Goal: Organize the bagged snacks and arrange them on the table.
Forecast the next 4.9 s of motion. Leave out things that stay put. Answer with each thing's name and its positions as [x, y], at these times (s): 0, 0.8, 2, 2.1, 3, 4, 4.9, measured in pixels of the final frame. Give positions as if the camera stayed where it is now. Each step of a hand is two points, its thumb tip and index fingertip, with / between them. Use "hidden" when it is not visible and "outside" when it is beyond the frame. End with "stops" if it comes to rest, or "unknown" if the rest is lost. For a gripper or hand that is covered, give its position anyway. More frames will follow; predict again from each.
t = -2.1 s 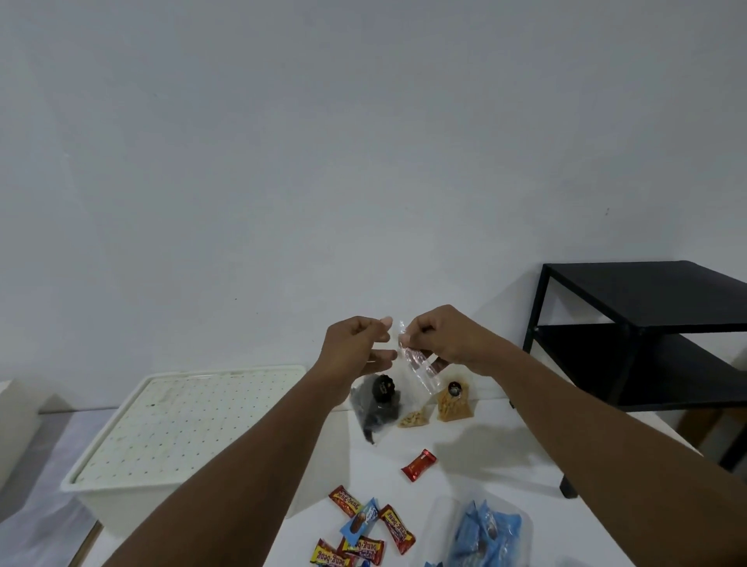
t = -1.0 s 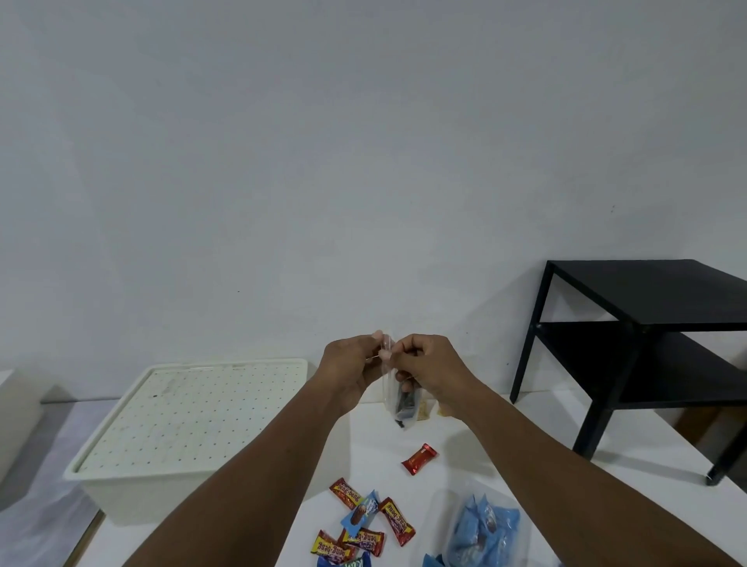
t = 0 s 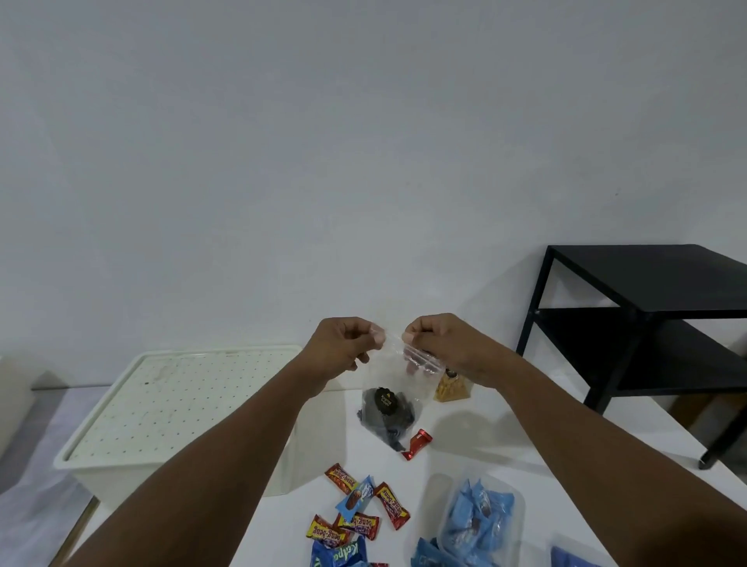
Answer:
clear bag of pale pink round snacks: hidden hidden outside outside outside outside [507, 490]
left hand: [381, 335]/[382, 335] [375, 362]/[377, 366] [397, 520]/[391, 515] [410, 566]/[406, 558] outside [556, 487]/[550, 500] [472, 410]/[466, 417]
right hand: [405, 338]/[403, 347] [418, 367]/[414, 365] [424, 524]/[417, 522] [445, 563]/[435, 562] outside [612, 499]/[613, 497] [498, 404]/[495, 413]

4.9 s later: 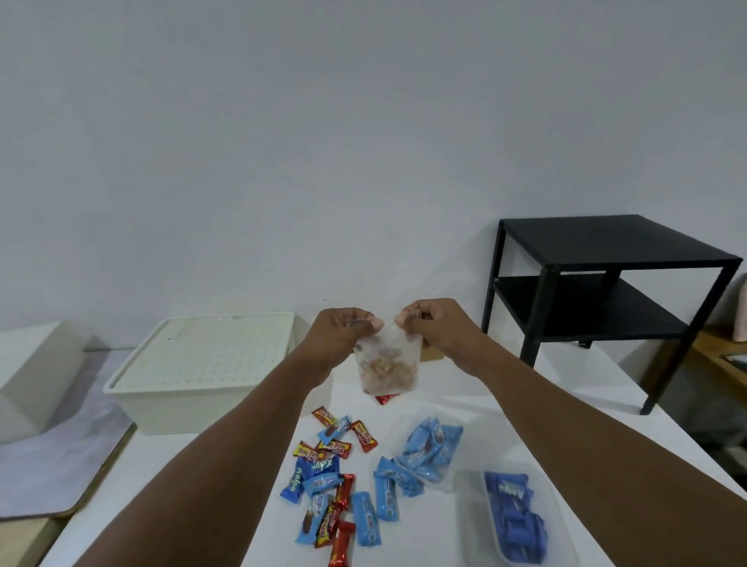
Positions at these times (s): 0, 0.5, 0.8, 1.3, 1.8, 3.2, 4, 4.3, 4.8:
clear bag of pale pink round snacks: [388, 364] [338, 314] [334, 309] [342, 289] [341, 290] [348, 310] [370, 312] [390, 338] [409, 357]
left hand: [380, 323]/[379, 330] [320, 277]/[312, 287] [308, 264]/[311, 274] [321, 251]/[312, 253] [324, 249]/[329, 252] [334, 274]/[336, 286] [345, 298]/[345, 301] [384, 328]/[380, 325] [394, 337]/[398, 337]
right hand: [396, 317]/[397, 325] [341, 276]/[343, 282] [344, 261]/[348, 267] [340, 245]/[345, 255] [352, 246]/[342, 242] [339, 255]/[347, 279] [369, 265]/[365, 282] [397, 285]/[396, 302] [423, 329]/[420, 326]

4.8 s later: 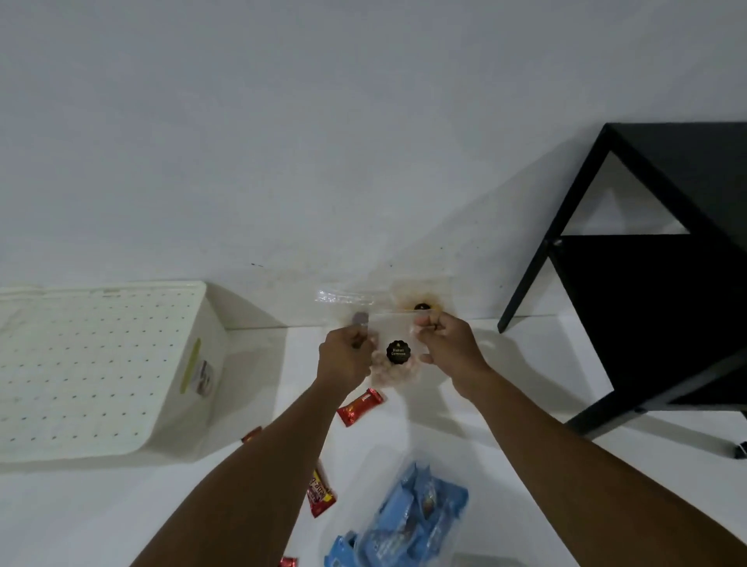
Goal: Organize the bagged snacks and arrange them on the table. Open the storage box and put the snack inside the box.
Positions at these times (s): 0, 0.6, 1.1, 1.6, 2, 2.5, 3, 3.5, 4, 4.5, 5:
clear bag of dark snacks: [354, 316] [354, 316] [354, 316] [354, 316] [354, 316] [354, 316] [354, 316] [354, 316] [354, 316] [354, 316] [350, 351]
white perforated box lid: [68, 365] [68, 365] [68, 365] [116, 352] [91, 342] [78, 537] outside [179, 525] stops
left hand: [369, 343]/[376, 343] [328, 333]/[328, 321] outside outside outside outside outside outside outside [293, 423]/[285, 385] [340, 358]/[346, 337]
right hand: [419, 331]/[415, 326] [396, 323]/[391, 312] [127, 395]/[163, 368] [133, 397]/[165, 375] [85, 418]/[110, 387] outside outside outside outside [379, 413]/[385, 392] [395, 354]/[393, 336]

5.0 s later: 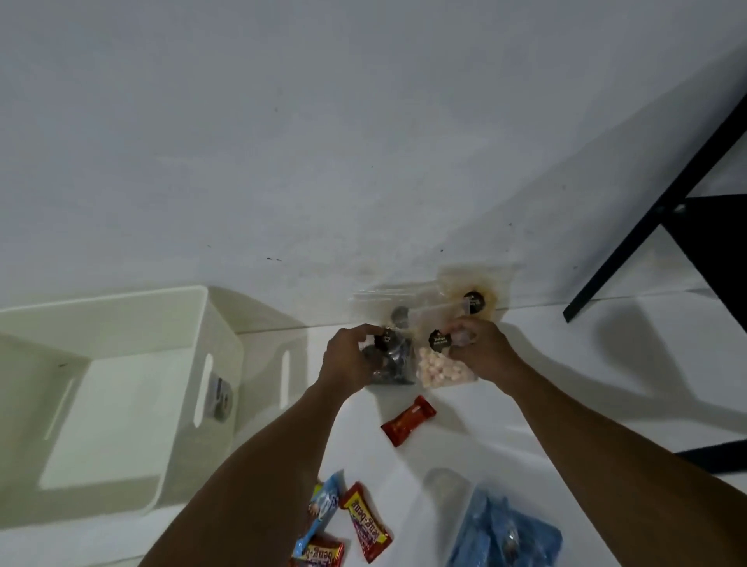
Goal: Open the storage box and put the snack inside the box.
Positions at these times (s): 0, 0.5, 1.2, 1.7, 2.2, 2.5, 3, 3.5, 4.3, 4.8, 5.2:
clear bag of dark snacks: [390, 353] [292, 336] [135, 359] [145, 356] stops
clear bag of pale pink round snacks: [442, 354] [368, 322] [173, 354] [186, 352] stops
clear bag of small yellow snacks: [404, 323] [404, 323] [404, 323] [404, 323] [404, 331] [411, 333] [315, 316] outside [52, 380] stops
clear bag of orange stick snacks: [473, 305] [473, 305] [473, 305] [473, 305] [469, 314] [460, 316] [389, 275] [74, 349] [102, 375] stops
clear tub of light blue packets: [507, 533] [507, 533] [507, 533] [507, 533] [507, 533] [507, 533] [507, 533] hidden hidden hidden [501, 566]
left hand: [380, 363]/[384, 338] [266, 340]/[274, 325] [104, 372]/[115, 353] [129, 311]/[134, 296] [412, 361]/[407, 322] [399, 337]/[411, 313] [298, 328]/[303, 297] outside outside [128, 445]/[135, 410] outside/[465, 561]
right hand: [447, 356]/[443, 334] [382, 312]/[371, 298] [181, 349]/[171, 339] [230, 300]/[223, 291] [482, 334]/[474, 312] [471, 322]/[464, 314] [403, 276]/[393, 269] [22, 355]/outside [77, 371]/[62, 356] [207, 440]/[213, 419] outside

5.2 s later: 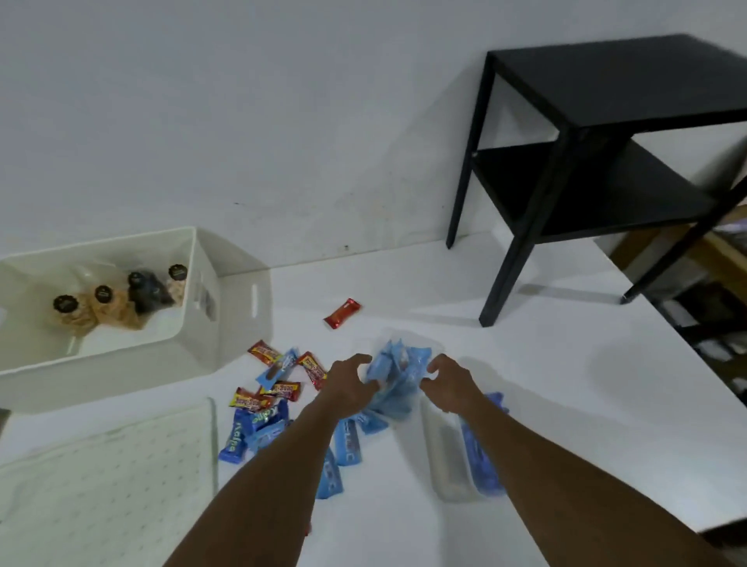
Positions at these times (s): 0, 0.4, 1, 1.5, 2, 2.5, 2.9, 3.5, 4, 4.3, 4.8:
clear tub of light blue packets: [398, 374] [391, 354] [489, 428] [439, 342] [126, 244] [138, 298] [162, 312] stops
clear tub of dark blue packets: [484, 454] [484, 454] [484, 454] [438, 380] [156, 292] [161, 339] hidden hidden hidden hidden hidden
handful of mostly blue wrapped snacks: [257, 427] [257, 427] [257, 427] [257, 427] [257, 427] [257, 427] [257, 427] [257, 427] [270, 423] [280, 424] [277, 422]
handful of red and light blue wrapped snacks: [337, 459] [337, 459] [337, 459] [337, 459] [337, 459] [337, 459] [337, 459] [337, 459] [338, 426] [337, 419] [348, 408]
left hand: [377, 384]/[371, 360] [394, 384]/[380, 357] [494, 483]/[476, 431] [447, 381]/[430, 331] [100, 288]/[69, 229] [106, 326]/[105, 286] [138, 348]/[145, 309] [213, 449]/[215, 406] [288, 467]/[277, 414] [291, 460]/[282, 423] [275, 457]/[279, 425]
right hand: [423, 382]/[429, 373] [416, 381]/[416, 360] [531, 472]/[532, 443] [467, 359]/[471, 341] [118, 251]/[128, 226] [131, 308]/[142, 290] [147, 322]/[162, 310] [264, 441]/[278, 403] [295, 466]/[315, 409] [322, 441]/[327, 418] [337, 426]/[339, 417]

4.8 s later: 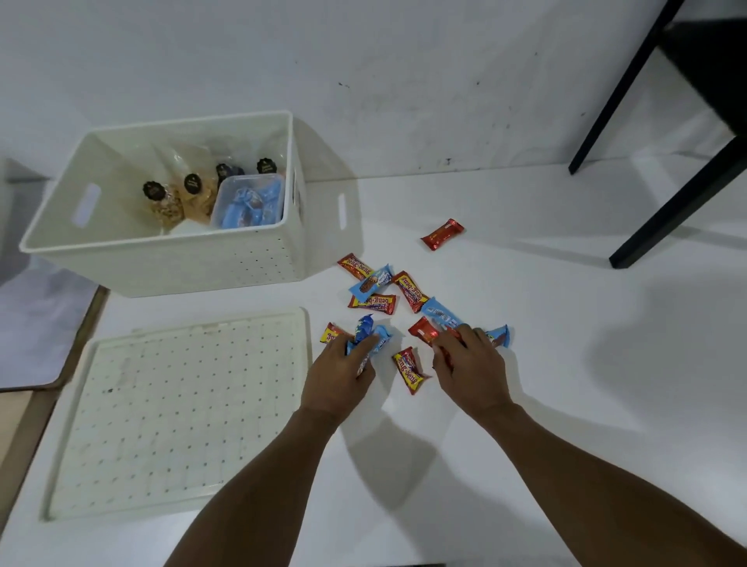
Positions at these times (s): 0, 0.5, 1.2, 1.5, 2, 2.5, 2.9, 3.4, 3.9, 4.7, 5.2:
handful of mostly blue wrapped snacks: [365, 340] [151, 195] [146, 244] [154, 237] stops
handful of red and light blue wrapped snacks: [447, 336] [266, 171] [160, 227] [170, 228] [188, 229] stops
handful of red-yellow and blue candy bars: [370, 284] [370, 284] [370, 284] [370, 284] [369, 284] [375, 313] [368, 322] [378, 326] [386, 321] [317, 270] [119, 182]
handful of mostly red candy bars: [410, 291] hidden hidden hidden [413, 290] [423, 304] [414, 329] [423, 330] [415, 314] [373, 249] [153, 156]
left hand: [371, 372]/[376, 341] [147, 229]/[151, 186] [132, 207]/[145, 189] [175, 171]/[182, 157] [392, 329]/[377, 267] [388, 347]/[379, 289] [377, 340]/[380, 298] [378, 340]/[380, 312] [380, 332]/[379, 305] [318, 272]/[306, 245] [99, 173]/[104, 175]
right hand: [440, 352]/[443, 342] [249, 175]/[250, 173] [134, 201]/[129, 191] [266, 165]/[263, 156] [403, 280]/[406, 234] [408, 316]/[410, 274] [389, 382]/[396, 318] [418, 339]/[418, 319] [427, 330]/[419, 312] [372, 247]/[361, 238] [151, 155]/[148, 153]

